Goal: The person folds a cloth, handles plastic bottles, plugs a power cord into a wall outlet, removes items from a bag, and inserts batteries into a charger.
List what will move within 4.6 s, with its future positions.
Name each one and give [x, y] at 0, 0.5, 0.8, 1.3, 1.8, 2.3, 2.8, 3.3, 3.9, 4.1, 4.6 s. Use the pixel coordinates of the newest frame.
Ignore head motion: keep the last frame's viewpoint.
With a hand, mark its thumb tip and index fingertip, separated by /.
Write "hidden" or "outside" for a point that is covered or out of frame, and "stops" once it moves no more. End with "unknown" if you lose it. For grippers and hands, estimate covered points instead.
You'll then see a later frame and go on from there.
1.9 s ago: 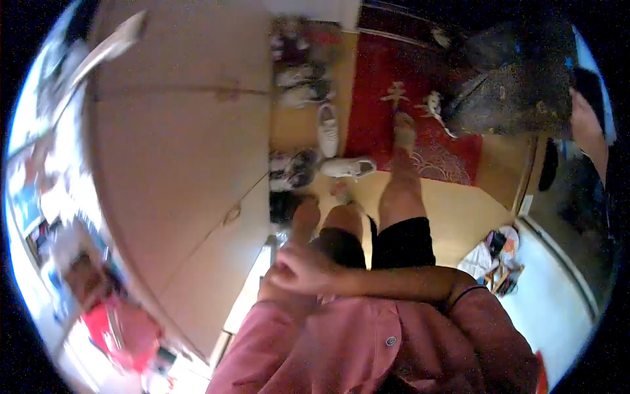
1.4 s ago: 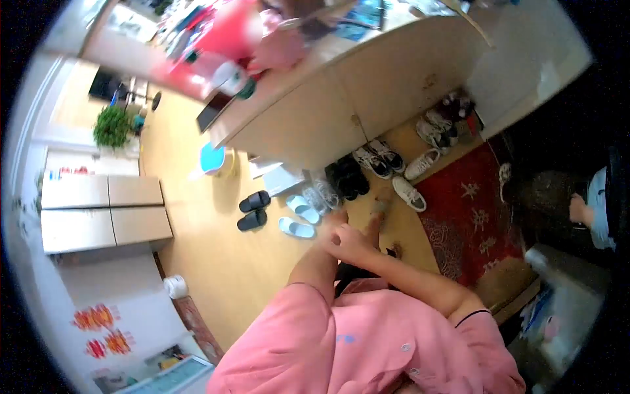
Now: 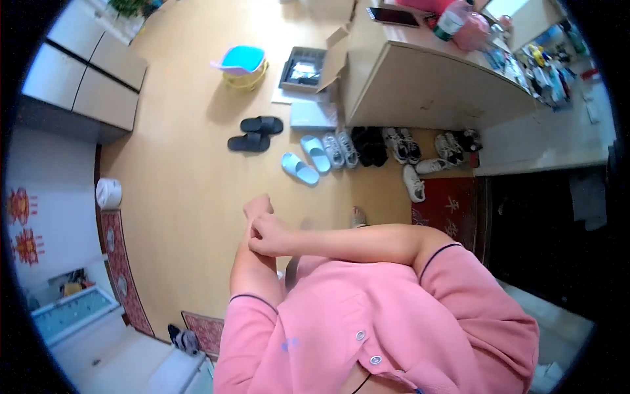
left hand: [263, 207]/[263, 207] [275, 196]/[277, 196] [277, 195]/[277, 193] [257, 243]/[261, 242] [269, 291]/[270, 290] [318, 299]/[319, 299] [325, 314]/[325, 312] [326, 352]/[327, 350] [318, 362]/[319, 360] [314, 363]/[315, 361] [329, 355]/[329, 352]
right hand: [253, 242]/[258, 240] [288, 243]/[284, 242] [309, 229]/[297, 227] [262, 286]/[255, 281] [272, 333]/[269, 330] [346, 345]/[343, 343] [351, 362]/[348, 358] outside outside/[329, 393] outside outside

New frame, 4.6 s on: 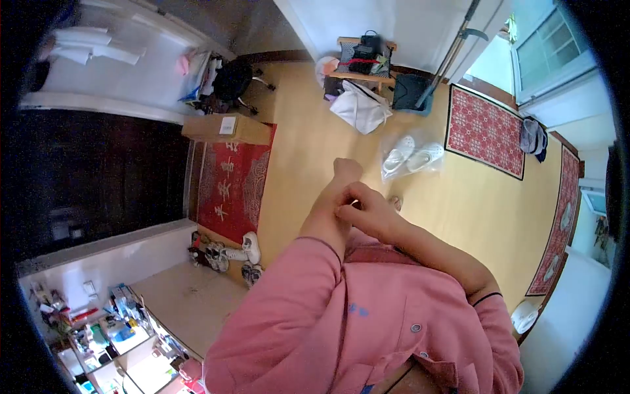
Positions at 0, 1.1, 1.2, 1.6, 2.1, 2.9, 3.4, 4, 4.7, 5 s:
long cardboard box with label: [226, 129] [226, 129] [226, 129] [226, 129] [226, 129] [218, 132] [264, 127] [338, 131] [356, 146] [378, 119]
left hand: [354, 176]/[354, 177] [342, 152]/[344, 152] [341, 158]/[343, 158] [317, 182]/[320, 179] [240, 173]/[241, 173] [206, 135]/[209, 138] [240, 122]/[242, 123] [331, 130]/[334, 136] [347, 157]/[349, 163] [341, 139]/[341, 141]
right hand: [338, 209]/[339, 202] [301, 160]/[301, 146] [288, 163]/[291, 153] [255, 194]/[257, 178] [341, 260]/[343, 261] [249, 189]/[250, 191] [281, 219]/[281, 218] [295, 258]/[295, 255] [309, 259]/[309, 256] [307, 220]/[307, 218]

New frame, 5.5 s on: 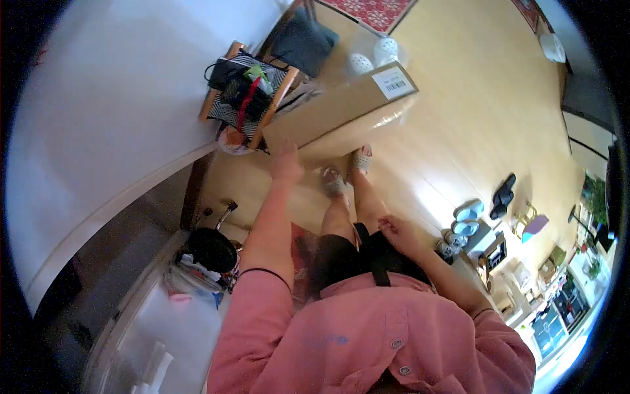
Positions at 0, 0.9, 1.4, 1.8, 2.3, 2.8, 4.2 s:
long cardboard box with label: [340, 113] [346, 131] [349, 140] stops
black power cord: [207, 72] [207, 72] [224, 64] [212, 111] [214, 97] [263, 107] outside
left hand: [298, 165]/[292, 146] [236, 64]/[235, 55] [230, 65]/[225, 64] [211, 112]/[213, 105] [204, 71]/[211, 74] [191, 217]/[193, 213] [149, 178]/[139, 158]
right hand: [382, 228]/[382, 221] [343, 162]/[339, 142] [343, 176]/[345, 160] [247, 69]/[240, 78] [217, 102]/[203, 99] outside unknown

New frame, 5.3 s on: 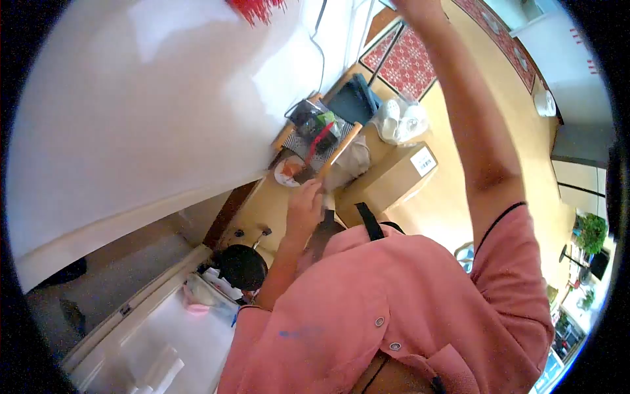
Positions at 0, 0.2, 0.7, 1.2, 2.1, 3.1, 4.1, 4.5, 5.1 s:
left hand: [318, 197]/[319, 187] [321, 211]/[323, 203] [334, 240]/[334, 232] [329, 153]/[324, 141] [353, 283]/[348, 276] [468, 297]/[478, 290] [554, 202]/[558, 197] [543, 138]/[542, 130] [513, 61]/[507, 57]
right hand: outside [400, 100]/[409, 85] [403, 245]/[403, 241] [377, 258]/[377, 256] [414, 266]/[413, 262] [478, 308]/[479, 302] [550, 218]/[550, 216] [549, 152]/[547, 149] [520, 45]/[516, 44]

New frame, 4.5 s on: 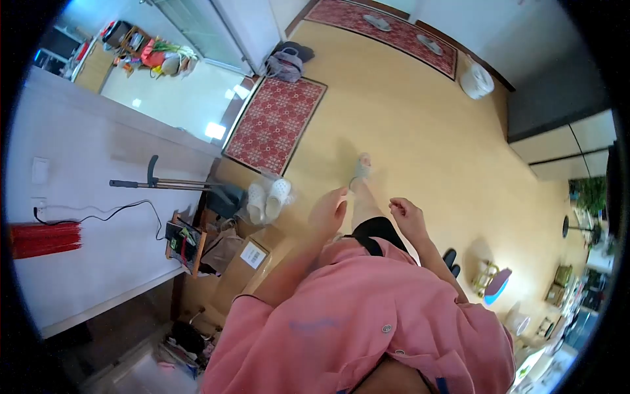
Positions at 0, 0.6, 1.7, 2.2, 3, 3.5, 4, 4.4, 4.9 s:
gray-blue tote bag with pink pattern: [285, 66] [285, 66] [287, 68] [279, 83] [283, 90] [274, 87] [279, 85] [283, 92] [270, 78]
bright pink cloth: hidden hidden hidden [276, 80] [274, 98] [278, 78] [287, 77] [282, 76] [274, 76]
black fabric strap: hidden hidden hidden [275, 89] hidden hidden [274, 88] [280, 100] [286, 76]
left hand: [345, 203]/[345, 188] [281, 102]/[278, 100] [290, 66]/[286, 66] [264, 94]/[260, 93] [264, 99]/[258, 96] [263, 99]/[258, 97] [269, 90]/[268, 89] [274, 105]/[273, 107] [284, 77]/[281, 76]
right hand: [393, 206]/[393, 201] [316, 54]/[315, 56] [287, 61]/[282, 59] [289, 73]/[285, 70] [279, 96]/[275, 96] [284, 80]/[281, 82] [290, 85]/[292, 86] [290, 87]/[289, 90] [281, 72]/[280, 74]

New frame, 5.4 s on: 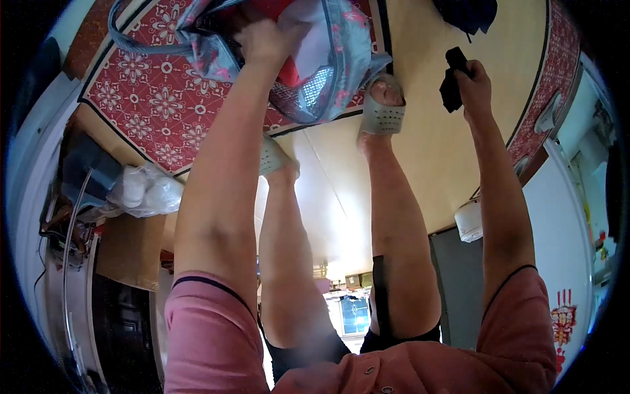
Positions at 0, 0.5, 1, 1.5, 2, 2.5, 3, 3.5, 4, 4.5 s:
gray-blue tote bag with pink pattern: [290, 54] [288, 59] [295, 60] [304, 65] [288, 69] [282, 70] [287, 69] [301, 65] [304, 68] [299, 70]
bright pink cloth: [285, 61] [317, 77] [307, 95] stops
black fabric strap: [454, 81] [439, 83] [428, 68] [423, 64] [410, 49] stops
black phone and blue packet: [261, 61] [261, 61] hidden hidden hidden [278, 79] [282, 91] [300, 120] [309, 114] [306, 123]
left hand: [304, 34]/[268, 34] [327, 62]/[314, 55] [293, 45]/[284, 36] [303, 30]/[295, 33] [296, 36]/[290, 34] [249, 42]/[238, 45] [252, 55]/[249, 56] [295, 52]/[289, 46] [309, 64]/[308, 57] [290, 49]/[300, 51]
right hand: [454, 71]/[457, 67] [436, 74]/[442, 69] [426, 59]/[432, 52] [417, 52]/[428, 43] [315, 39]/[309, 30] [302, 85]/[279, 61] [303, 79]/[290, 72] [318, 118]/[306, 110] [330, 107]/[316, 100] [321, 113]/[310, 107]

